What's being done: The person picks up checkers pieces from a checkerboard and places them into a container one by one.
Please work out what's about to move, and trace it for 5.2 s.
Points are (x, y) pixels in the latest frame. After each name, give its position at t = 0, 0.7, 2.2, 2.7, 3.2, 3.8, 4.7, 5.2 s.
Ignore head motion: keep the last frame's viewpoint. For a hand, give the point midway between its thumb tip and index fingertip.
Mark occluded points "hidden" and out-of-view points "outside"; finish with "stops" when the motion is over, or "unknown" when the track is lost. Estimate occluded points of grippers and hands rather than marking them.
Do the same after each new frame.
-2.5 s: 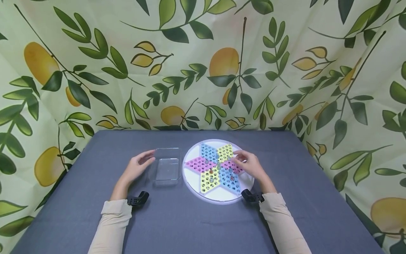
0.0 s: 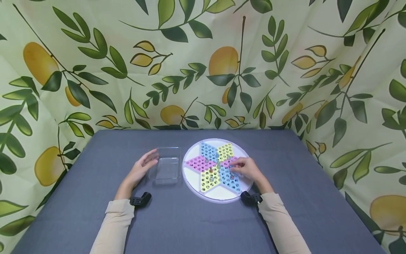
blue glass marble: (230, 167) (225, 165) (188, 167) (181, 168) (177, 168) (174, 169) (173, 165) (173, 165)
right hand: (233, 169) (229, 167) (189, 169) (183, 170) (179, 171) (177, 172) (184, 169) (194, 168)

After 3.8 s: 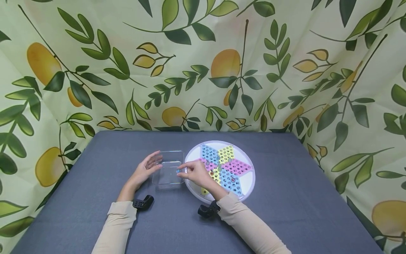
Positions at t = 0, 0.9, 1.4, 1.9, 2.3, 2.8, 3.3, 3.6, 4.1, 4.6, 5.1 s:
blue glass marble: (178, 171) (179, 162) stops
right hand: (178, 174) (185, 171) (195, 169) (207, 169) (220, 169) (230, 174) (234, 178) stops

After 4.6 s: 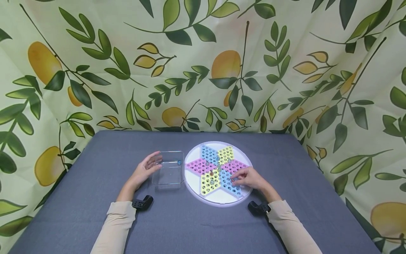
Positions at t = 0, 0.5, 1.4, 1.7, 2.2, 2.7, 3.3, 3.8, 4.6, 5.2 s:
red glass marble: (233, 180) (232, 179) (225, 172) (220, 168) (212, 167) (204, 167) (194, 169) (187, 171) (182, 173) (181, 173)
right hand: (234, 184) (234, 182) (227, 174) (222, 171) (213, 169) (204, 170) (195, 171) (187, 173) (181, 176) (181, 177)

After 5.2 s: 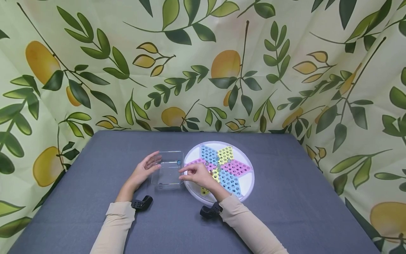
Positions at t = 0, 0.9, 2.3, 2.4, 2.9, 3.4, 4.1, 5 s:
red glass marble: (181, 174) (178, 186) stops
right hand: (180, 177) (194, 172) (219, 160) (220, 160) (227, 160) (231, 160) stops

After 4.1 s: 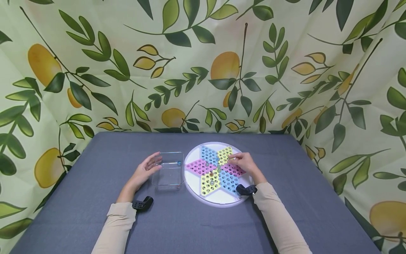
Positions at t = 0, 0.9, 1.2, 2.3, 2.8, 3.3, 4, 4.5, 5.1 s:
clear glass marble: (229, 160) (229, 160) (229, 161) (230, 159) (228, 158) (225, 158) (219, 159) (212, 161) (204, 162)
right hand: (231, 161) (231, 163) (231, 163) (232, 161) (230, 159) (227, 159) (221, 161) (213, 162) (205, 164)

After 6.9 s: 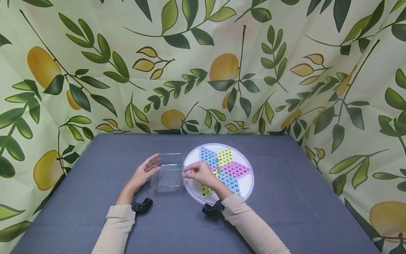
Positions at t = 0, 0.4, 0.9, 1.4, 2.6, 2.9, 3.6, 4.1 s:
clear glass marble: (184, 173) (182, 174) (181, 175) (164, 164) stops
right hand: (184, 176) (181, 177) (180, 178) (182, 179) (201, 180) (205, 182) (211, 184) (211, 186)

